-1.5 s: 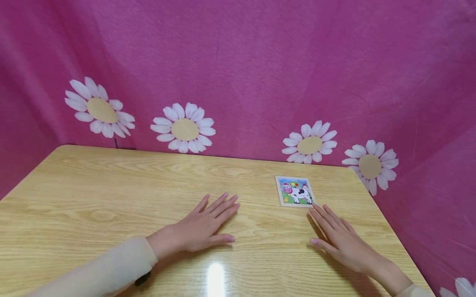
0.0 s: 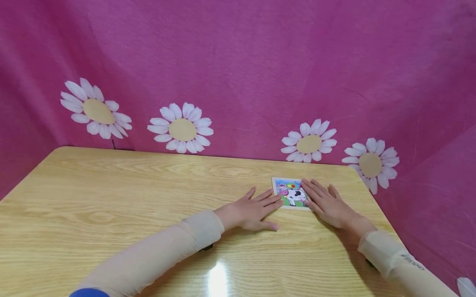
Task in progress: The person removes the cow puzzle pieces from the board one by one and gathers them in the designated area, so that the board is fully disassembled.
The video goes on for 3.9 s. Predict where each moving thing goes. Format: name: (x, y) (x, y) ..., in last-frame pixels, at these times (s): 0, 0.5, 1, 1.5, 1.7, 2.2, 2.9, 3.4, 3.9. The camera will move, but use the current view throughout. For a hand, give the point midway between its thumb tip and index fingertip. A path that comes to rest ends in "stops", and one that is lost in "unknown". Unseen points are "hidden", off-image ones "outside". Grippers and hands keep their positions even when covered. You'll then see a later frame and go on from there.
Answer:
square wooden puzzle board: (292, 194) (276, 204) (264, 215) (249, 229) (243, 232) (235, 239) (224, 250) stops
blue corner piece with red hat: (280, 185) (266, 194) (252, 204) (236, 216) (231, 218) (223, 224) (212, 234) stops
blue edge piece with yellow and red trees: (290, 186) (275, 194) (263, 204) (248, 216) (243, 218) (235, 225) (225, 234) stops
blue corner piece with windmill: (299, 186) (284, 195) (273, 205) (258, 217) (254, 219) (248, 225) (239, 235) stops
pink cow snout puzzle piece: (283, 192) (267, 202) (254, 214) (237, 227) (232, 230) (223, 237) (212, 247) stops
white cow body puzzle piece: (292, 194) (277, 203) (264, 215) (248, 228) (244, 231) (235, 238) (225, 249) stops
right hand: (303, 190) (289, 201) unknown

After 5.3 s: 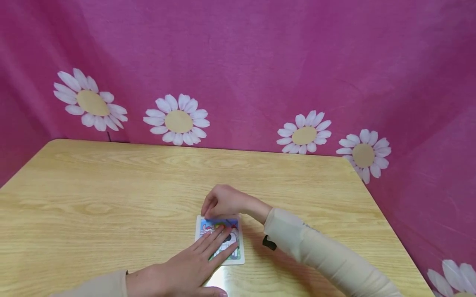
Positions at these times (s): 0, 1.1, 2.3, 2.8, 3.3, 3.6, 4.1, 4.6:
blue corner piece with red hat: (207, 224) (211, 217) (253, 204) hidden hidden hidden hidden hidden
right hand: (209, 214) (215, 212) (252, 198) (247, 202) (224, 214) (222, 216) (222, 214) (222, 212)

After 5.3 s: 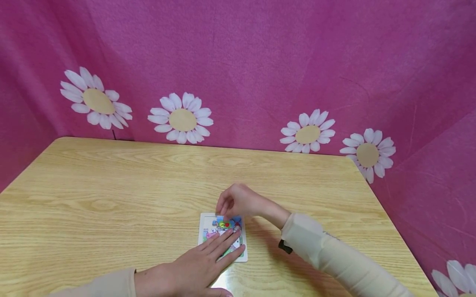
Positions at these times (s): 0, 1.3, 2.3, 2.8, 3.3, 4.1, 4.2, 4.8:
blue edge piece with yellow and red trees: (223, 223) (247, 214) (283, 202) stops
right hand: (225, 214) (249, 205) (283, 196) (280, 195) (261, 205) (240, 214) stops

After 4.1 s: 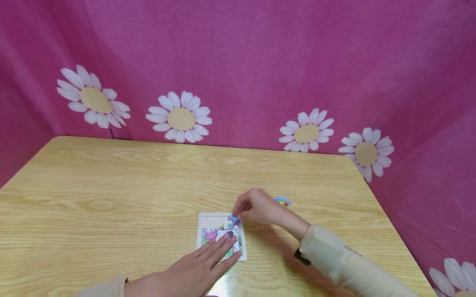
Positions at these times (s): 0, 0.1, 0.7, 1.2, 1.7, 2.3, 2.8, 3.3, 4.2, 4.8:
blue corner piece with windmill: (234, 222) (234, 222) (235, 222) (235, 222) (235, 222) (235, 222) (235, 222) (235, 221) (276, 213) (299, 205)
right hand: (239, 213) (239, 213) (238, 212) (236, 213) (237, 212) (237, 211) (239, 211) (237, 221) (275, 210) (298, 203)

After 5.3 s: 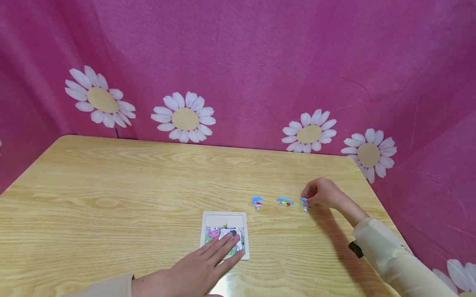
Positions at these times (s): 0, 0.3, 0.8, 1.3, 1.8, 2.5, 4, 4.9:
pink cow snout puzzle piece: (213, 233) (213, 233) (213, 233) (213, 233) (213, 233) (213, 233) (214, 231) (257, 217)
right hand: (304, 199) (304, 199) (297, 205) (268, 218) (233, 219) (220, 222) (222, 224) (261, 211)

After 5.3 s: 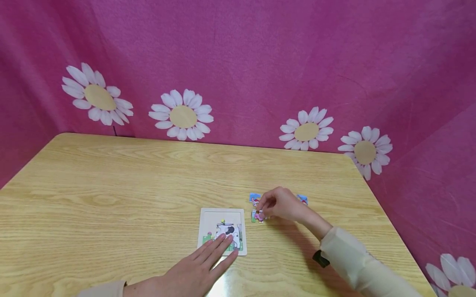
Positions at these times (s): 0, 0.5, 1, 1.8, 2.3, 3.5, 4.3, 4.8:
white cow body puzzle piece: (222, 230) (222, 230) (222, 230) (222, 230) (223, 230) (225, 229) (242, 224) (270, 220)
left hand: (236, 270) (236, 272) (236, 271) (249, 267) stops
right hand: (262, 211) (262, 211) (254, 213) (228, 215) (226, 216) (227, 220) (245, 213) (273, 209)

